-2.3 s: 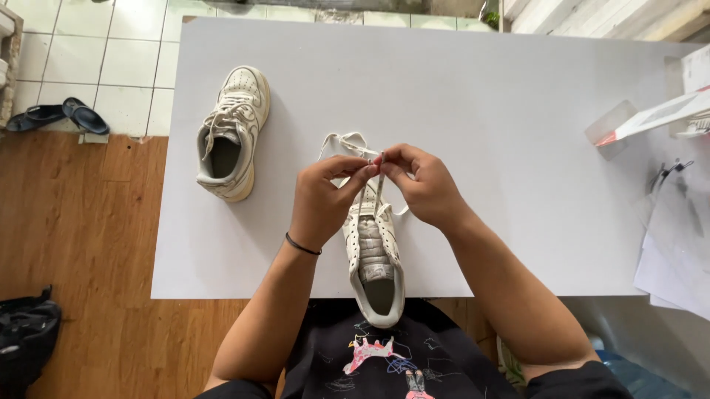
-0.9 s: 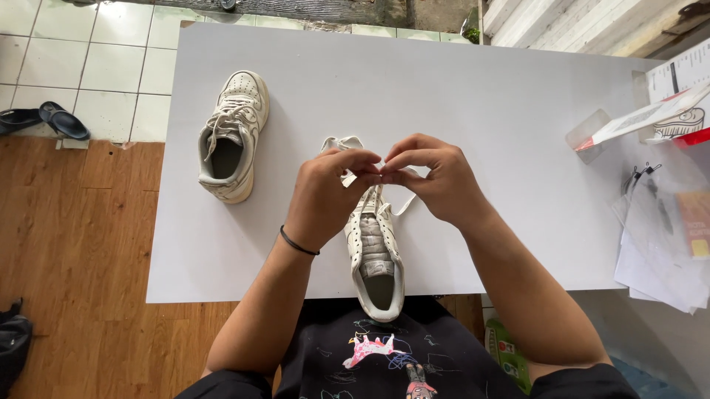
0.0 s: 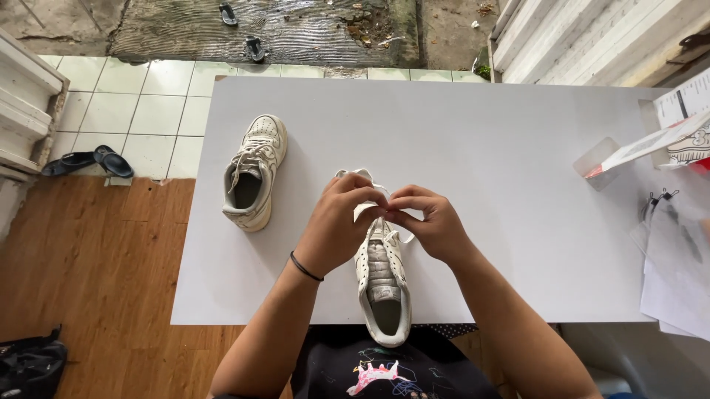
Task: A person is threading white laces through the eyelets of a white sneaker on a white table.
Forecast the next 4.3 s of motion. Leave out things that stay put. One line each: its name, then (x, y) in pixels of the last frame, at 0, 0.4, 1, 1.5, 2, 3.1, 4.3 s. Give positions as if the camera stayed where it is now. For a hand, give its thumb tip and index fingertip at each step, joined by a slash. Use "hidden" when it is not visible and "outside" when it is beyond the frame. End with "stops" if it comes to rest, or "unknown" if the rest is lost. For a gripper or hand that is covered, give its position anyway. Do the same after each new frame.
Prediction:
white sneaker, partly laced: (380, 275) (380, 275) (380, 275) (380, 275) (378, 272) (375, 276) (366, 274)
white shoelace: (379, 202) (374, 200) (364, 197) (426, 220) (448, 248) hidden (388, 233)
left hand: (383, 207)/(384, 205) (383, 209)/(382, 208) (350, 218)/(339, 230) (434, 187)/(435, 169) (373, 204)/(372, 199) (370, 252)/(364, 234) (368, 206)/(377, 222)
right hand: (385, 217)/(384, 211) (377, 215)/(371, 214) (377, 231)/(371, 234) (368, 277)/(357, 284) (381, 287)/(364, 294) unknown

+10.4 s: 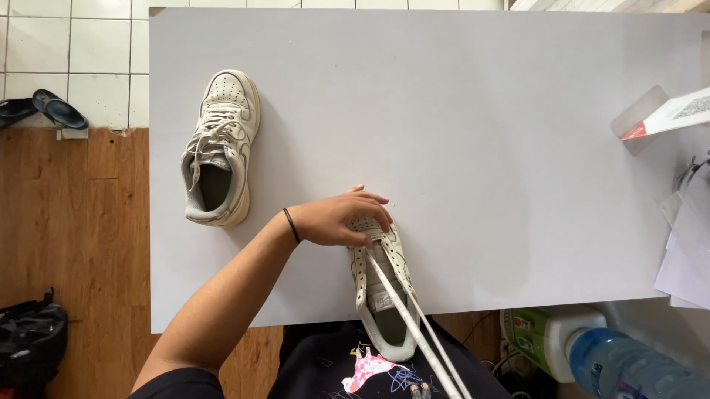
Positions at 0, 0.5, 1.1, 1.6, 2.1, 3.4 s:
white shoelace: hidden hidden (439, 235) (309, 269) (288, 284) (459, 228)
left hand: (370, 241)/(388, 236) (370, 238)/(392, 242) (385, 223)/(381, 247) (51, 372)/(93, 381) outside (350, 248)/(356, 245)

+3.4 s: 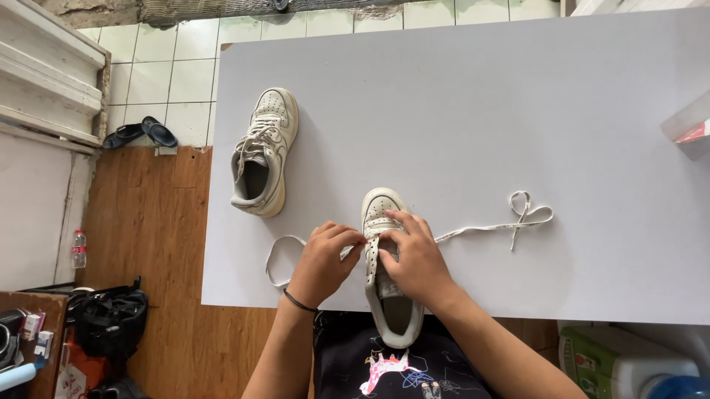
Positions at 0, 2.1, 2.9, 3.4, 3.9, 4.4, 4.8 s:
white shoelace: (466, 231) (451, 261) (399, 236) (399, 247) (440, 256) (443, 263) (469, 268)
left hand: (361, 244)/(365, 241) (368, 251)/(357, 226) (348, 230)/(325, 212) (381, 252)/(359, 212) (373, 234)/(365, 221) (372, 235)/(367, 231) (369, 255)/(367, 240)
right hand: (381, 252)/(381, 239) (660, 321)/(655, 323) (400, 255)/(406, 248) (417, 269)/(428, 276) (494, 323)/(504, 325) (509, 338)/(520, 340) (668, 380)/(665, 376)

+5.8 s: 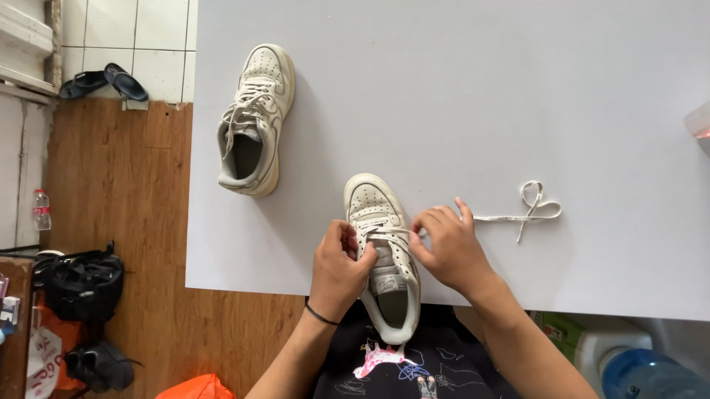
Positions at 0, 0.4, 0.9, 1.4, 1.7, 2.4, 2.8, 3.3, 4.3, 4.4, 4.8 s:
white shoelace: (408, 231) (427, 245) (399, 235) (404, 263) (381, 247) (419, 226) (457, 235) (441, 214) (353, 228) (309, 232) (246, 266)
left hand: (370, 246)/(355, 240) (405, 255)/(394, 223) (322, 191)/(329, 200) (377, 248)/(398, 242) (295, 211)/(300, 184) (337, 178)/(336, 158) (378, 224)/(375, 225) (385, 240)/(383, 241) (236, 220)/(238, 218) (119, 236)/(125, 237) outside/(12, 354)
right hand: (410, 235)/(415, 236) (436, 256)/(460, 272) (518, 315)/(520, 342) (446, 285)/(438, 301) (490, 283)/(473, 292) (561, 296)/(541, 306) (567, 224)/(574, 219) (397, 227)/(402, 224) (397, 240)/(395, 230) (397, 240)/(395, 234) (387, 247)/(372, 228)

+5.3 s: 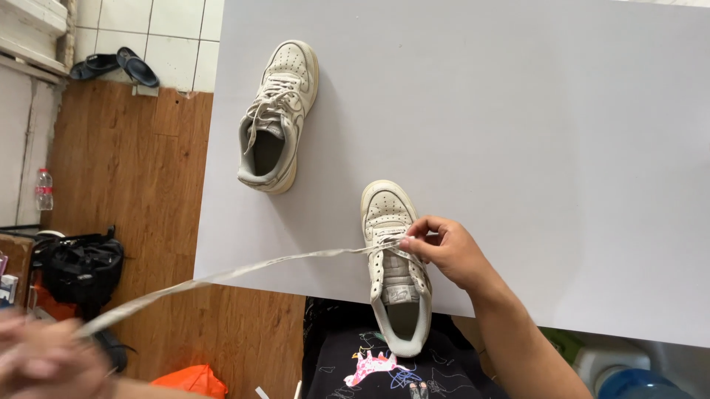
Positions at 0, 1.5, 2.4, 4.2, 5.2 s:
white sneaker, partly laced: (395, 267) (400, 270) (399, 268) (404, 275) (412, 272)
white shoelace: (266, 264) (366, 264) (319, 250) (499, 267) (409, 253)
left hand: (7, 356)/outside (334, 257)/(337, 242) (373, 254)/(385, 247) (384, 264)/(369, 244) (400, 264)/(359, 262)
right hand: (405, 245)/(406, 239) (410, 258)/(421, 265) (387, 263)/(394, 247) outside (425, 269)/(434, 274)

